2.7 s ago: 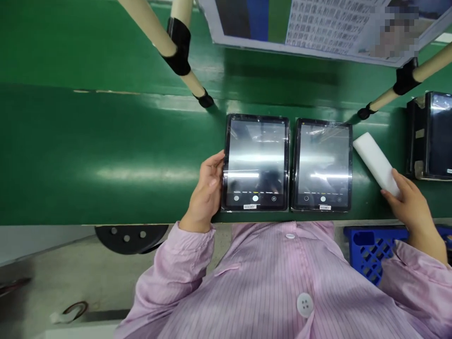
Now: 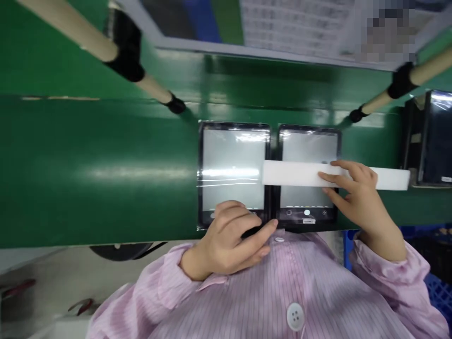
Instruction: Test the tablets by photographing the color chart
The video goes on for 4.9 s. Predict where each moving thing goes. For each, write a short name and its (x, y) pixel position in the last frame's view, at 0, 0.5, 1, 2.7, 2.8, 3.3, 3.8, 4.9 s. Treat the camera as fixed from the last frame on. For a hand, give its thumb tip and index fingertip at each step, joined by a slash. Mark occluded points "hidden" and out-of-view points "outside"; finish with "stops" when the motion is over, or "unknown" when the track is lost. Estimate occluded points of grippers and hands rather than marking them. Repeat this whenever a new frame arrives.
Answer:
black tablet with white label: (234, 173) (234, 173) (234, 173) (228, 180) (226, 181) (214, 184) (176, 194) (294, 104)
black tablet with white label: (308, 175) (308, 175) (308, 175) (306, 182) (306, 182) (300, 213) stops
white foam strip: (335, 175) (375, 203) (378, 206) (377, 199) stops
left hand: (267, 248)/(275, 225) (305, 230)/(307, 216) (298, 239)/(304, 225) (198, 203)/(184, 174) (190, 198)/(184, 175) unknown
right hand: (328, 185)/(318, 177) (371, 209)/(365, 194) (372, 211)/(366, 195) (334, 204)/(342, 177) (334, 203)/(341, 177) (301, 212)/(305, 177) (357, 249)/(291, 199) (391, 276)/(327, 205)

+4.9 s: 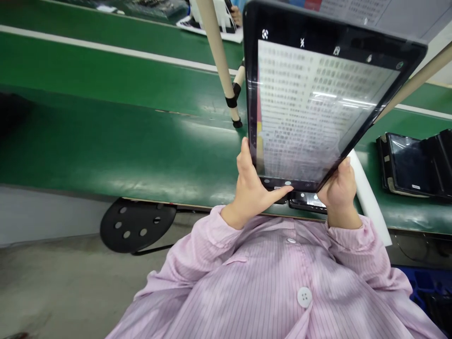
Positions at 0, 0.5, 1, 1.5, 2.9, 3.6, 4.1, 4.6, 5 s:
black tablet with white label: (314, 108) (318, 115) (319, 127) (298, 145) (269, 167) stops
black tablet with white label: (308, 201) (308, 201) (308, 201) (308, 201) (308, 201) (337, 171) (326, 112) stops
left hand: (294, 191)/(242, 139) (293, 209)/(238, 149) (291, 220)/(231, 162) (237, 185)/(235, 151) (247, 160)/(247, 158) (247, 172)/(243, 161) (292, 191)/(243, 136) (296, 195)/(243, 146) (301, 202)/(241, 148)
right hand: (348, 155)/(326, 149) (361, 177)/(328, 155) (362, 187)/(325, 168) (360, 192)/(341, 150) (348, 181)/(344, 176) (357, 184)/(371, 161) (377, 159)/(316, 148) (374, 156)/(319, 137) (374, 157)/(319, 142)

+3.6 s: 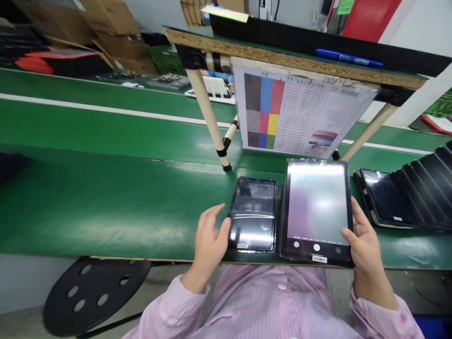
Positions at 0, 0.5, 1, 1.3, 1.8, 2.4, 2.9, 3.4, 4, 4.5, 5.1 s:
black tablet with white label: (317, 211) (292, 168) (290, 168) (290, 168) (271, 196) (299, 212) (301, 217) stops
left hand: (231, 218)/(228, 206) (271, 240)/(221, 195) (276, 242)/(221, 204) (282, 250)/(219, 205) (220, 225)/(222, 194) (265, 218)/(261, 199) (288, 232)/(289, 207) (243, 214)/(248, 207) (254, 221)/(258, 215) (249, 214)/(250, 202) (231, 199)/(231, 188)
right hand: (335, 224)/(346, 198) (339, 207)/(291, 194) (336, 203)/(292, 184) (335, 205)/(292, 190) (332, 226)/(299, 188) (355, 200)/(335, 178) (330, 199)/(325, 188) (312, 216)/(304, 205) (321, 221)/(312, 218) unknown

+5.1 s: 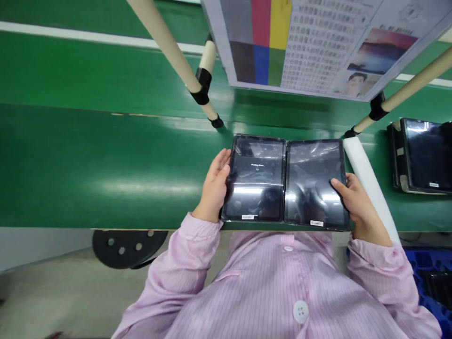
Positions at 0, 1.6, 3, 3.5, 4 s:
black tablet with white label: (316, 184) (254, 178) (332, 185) (326, 177) hidden
left hand: (228, 165)/(227, 150) (229, 172)/(231, 160) (327, 180)/(316, 174) (316, 179)/(312, 171) (324, 196)/(328, 187)
right hand: (331, 176)/(337, 175) (279, 190)/(283, 168) (368, 224)/(366, 213) (351, 215)/(356, 204) unknown

